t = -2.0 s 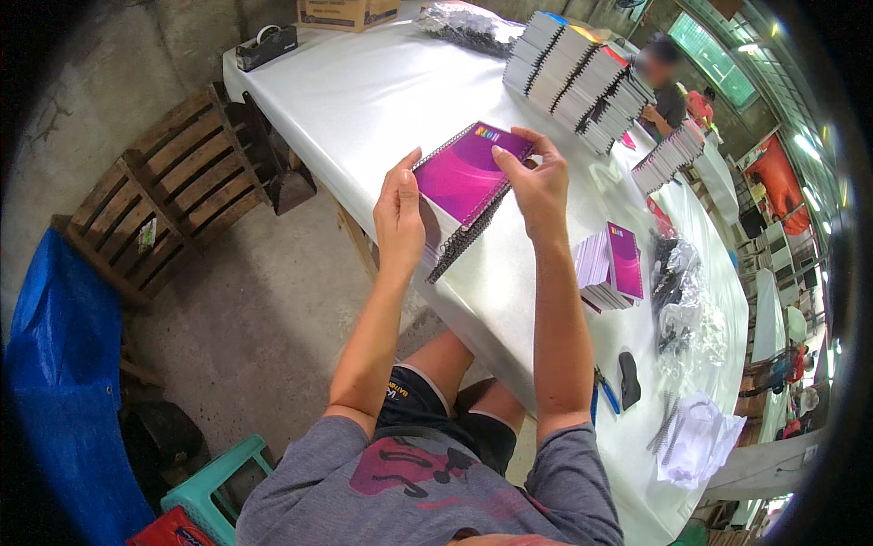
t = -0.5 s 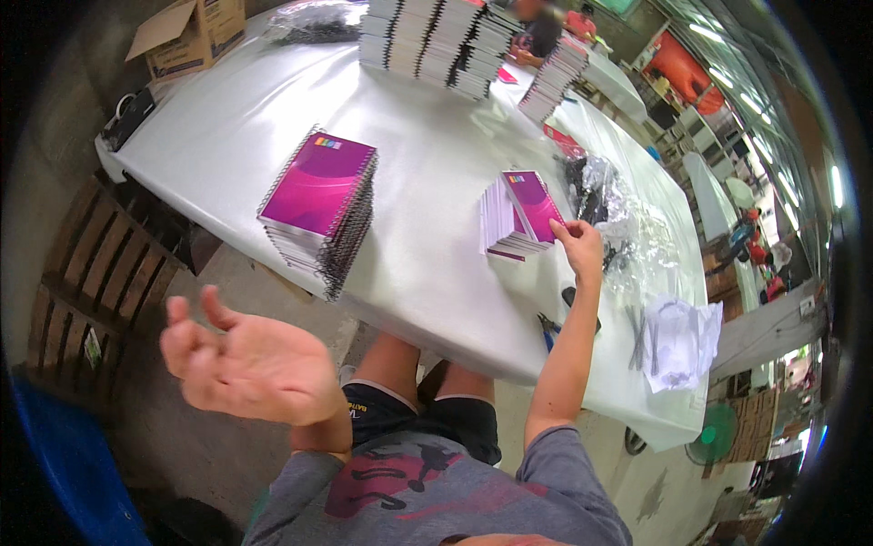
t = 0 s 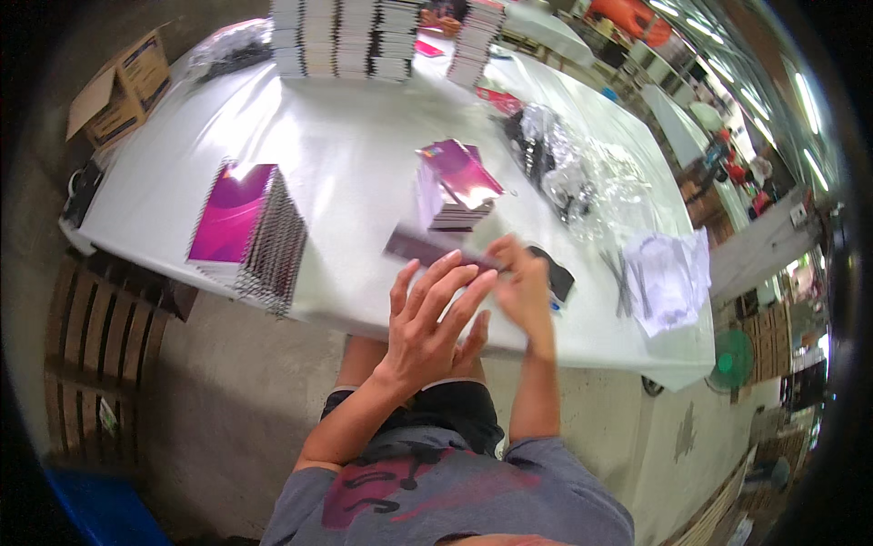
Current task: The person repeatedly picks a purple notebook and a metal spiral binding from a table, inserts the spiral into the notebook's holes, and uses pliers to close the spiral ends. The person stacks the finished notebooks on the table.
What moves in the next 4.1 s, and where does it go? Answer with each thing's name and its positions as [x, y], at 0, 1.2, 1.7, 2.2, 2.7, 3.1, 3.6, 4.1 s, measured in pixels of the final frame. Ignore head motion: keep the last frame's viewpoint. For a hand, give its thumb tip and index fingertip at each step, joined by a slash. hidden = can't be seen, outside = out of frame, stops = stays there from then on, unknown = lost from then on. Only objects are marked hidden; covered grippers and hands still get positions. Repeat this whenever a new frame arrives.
purple notebook: [439, 251] [431, 284] [422, 290] [421, 284] [425, 282] [427, 282] [436, 295] [440, 299]
metal spiral coil: hidden [621, 281] [488, 293] [489, 292] [492, 298] [488, 297] [508, 326] [495, 324]
black rubber pad: [554, 274] [554, 274] [554, 274] [554, 274] [554, 274] [554, 274] [551, 257] [514, 301]
left hand: [477, 310]/[478, 280] [470, 299]/[441, 274] [469, 299]/[440, 282] [471, 299]/[439, 268] [461, 302]/[441, 276] [461, 302]/[438, 281] stops
right hand: [492, 266]/[495, 248] [641, 265]/[640, 243] [492, 296]/[487, 282] [481, 298]/[477, 284] [481, 296]/[475, 281] [485, 296]/[474, 289] [559, 273]/[558, 258] [492, 300]/[485, 295]

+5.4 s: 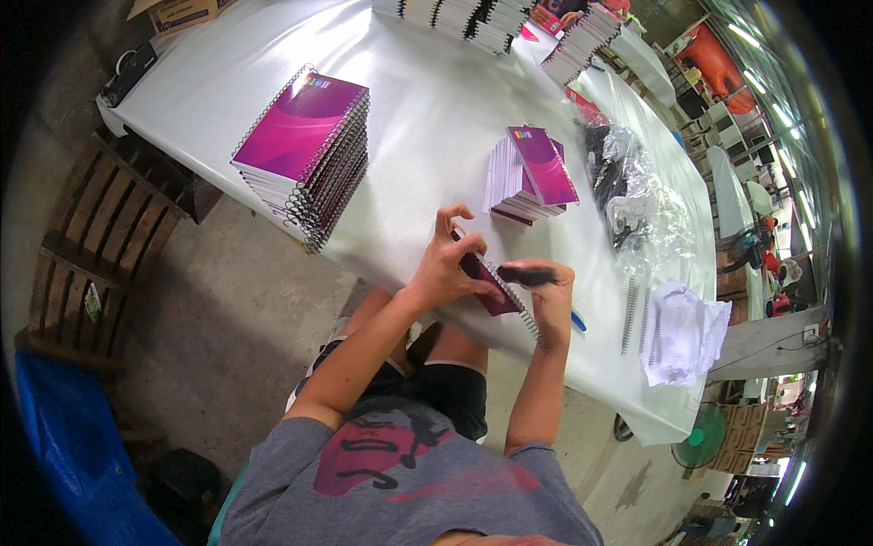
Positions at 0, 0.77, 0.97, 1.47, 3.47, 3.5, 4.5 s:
purple notebook: [484, 280] [490, 283] [471, 278] [476, 282] [492, 297] [490, 297] [497, 301]
black rubber pad: [527, 276] [502, 264] [502, 264] [502, 264] [544, 291] [516, 294] [484, 262]
left hand: [497, 292]/[479, 249] [497, 291]/[485, 261] [491, 292]/[474, 263] [490, 290]/[459, 253] [497, 303]/[465, 244] stops
right hand: [520, 275]/[509, 263] [641, 475]/[646, 469] [542, 365]/[538, 358] [482, 324]/[476, 317] [524, 276]/[514, 271] [519, 277]/[507, 270] [497, 265]/[487, 250]

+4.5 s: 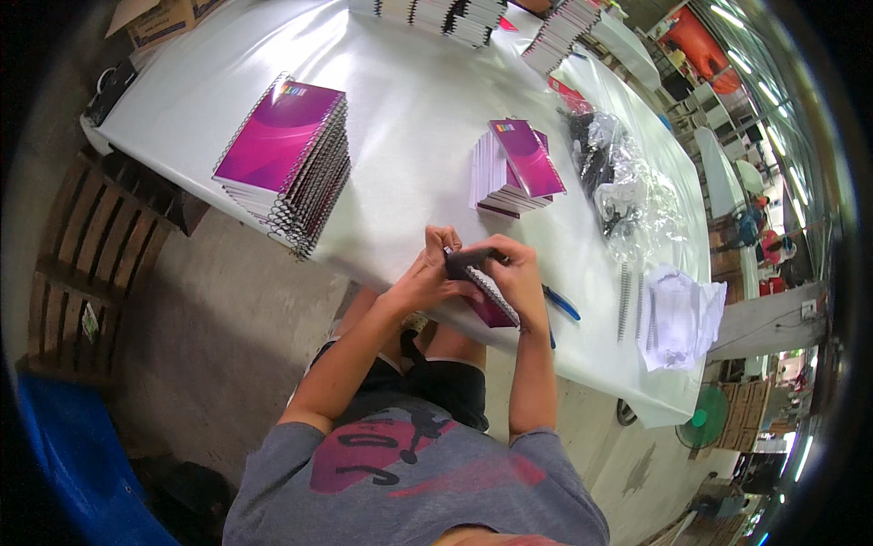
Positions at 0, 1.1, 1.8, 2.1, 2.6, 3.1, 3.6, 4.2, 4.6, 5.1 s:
purple notebook: [487, 298] [459, 236] [455, 227] [462, 237] [299, 126] [278, 134] stops
purple notebook: [527, 157] [527, 157] [527, 157] [527, 157] [527, 157] [527, 157] [527, 157] [478, 224] [464, 272] [459, 260]
metal spiral coil: [488, 288] [465, 237] [472, 233] [468, 222] [266, 91] [246, 118] stops
black rubber pad: [471, 261] [570, 264] stops
blue-handled pliers: [557, 304] [481, 285] [457, 310] [525, 285] [549, 297] stops
left hand: [482, 292]/[446, 245] [438, 256]/[421, 240] [437, 259]/[430, 257] [400, 256]/[389, 231] [231, 175]/[201, 158] [219, 163]/[226, 141] [131, 247]/[129, 207] [498, 304]/[495, 267] [495, 297]/[468, 264] [495, 283]/[469, 259]
right hand: [484, 262]/[473, 248] [471, 313]/[473, 281] [477, 311]/[460, 285] [520, 297]/[533, 270] [415, 78]/[417, 52] [336, 70]/[330, 65] [496, 117]/[530, 92] [517, 250]/[523, 235] [603, 288]/[610, 277] [638, 290]/[645, 275]

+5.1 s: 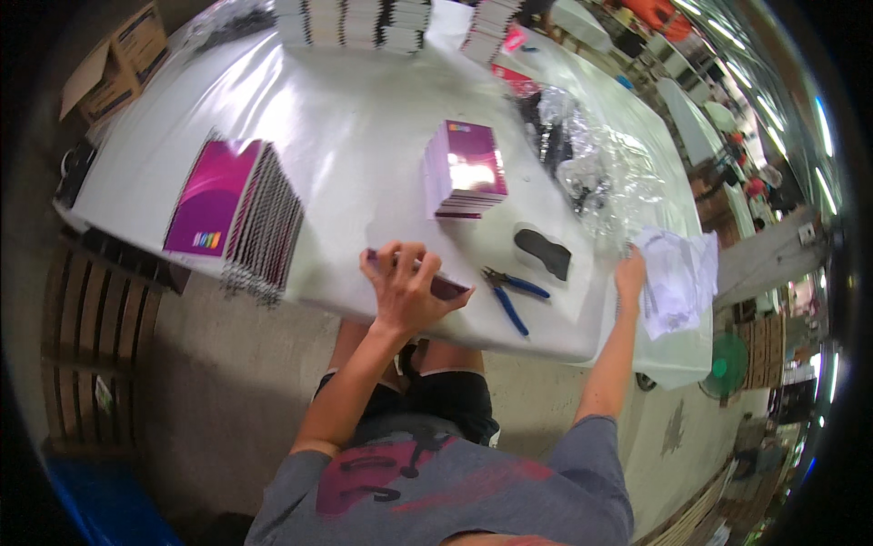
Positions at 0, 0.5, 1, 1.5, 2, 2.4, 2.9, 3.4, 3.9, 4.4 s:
purple notebook: [420, 276] [408, 293] [403, 290] [408, 288] [413, 289] [415, 288] [419, 307] [423, 292] [437, 284] [433, 296]
metal spiral coil: hidden [488, 295] [472, 305] [472, 294] [473, 301] [479, 303] [495, 343] [496, 344] [510, 327] [478, 311]
black rubber pad: [543, 253] [543, 253] [543, 253] [543, 253] [543, 253] [543, 253] [543, 240] [474, 315] [504, 297] [480, 283]
left hand: [466, 288]/[433, 271] [463, 304]/[428, 297] [462, 302]/[422, 292] [458, 303]/[421, 279] [449, 302]/[426, 277] [450, 304]/[427, 282] [437, 314]/[420, 307] [442, 321]/[429, 297] [460, 305]/[437, 271] [450, 309]/[428, 280]
right hand: [623, 258]/[626, 241] [494, 301]/[496, 288] [476, 314]/[476, 298] [473, 303]/[471, 286] [469, 300]/[467, 278] [491, 293]/[480, 277] [543, 263]/[542, 253] [478, 314]/[471, 305] [486, 288]/[480, 279] [479, 287]/[471, 279]

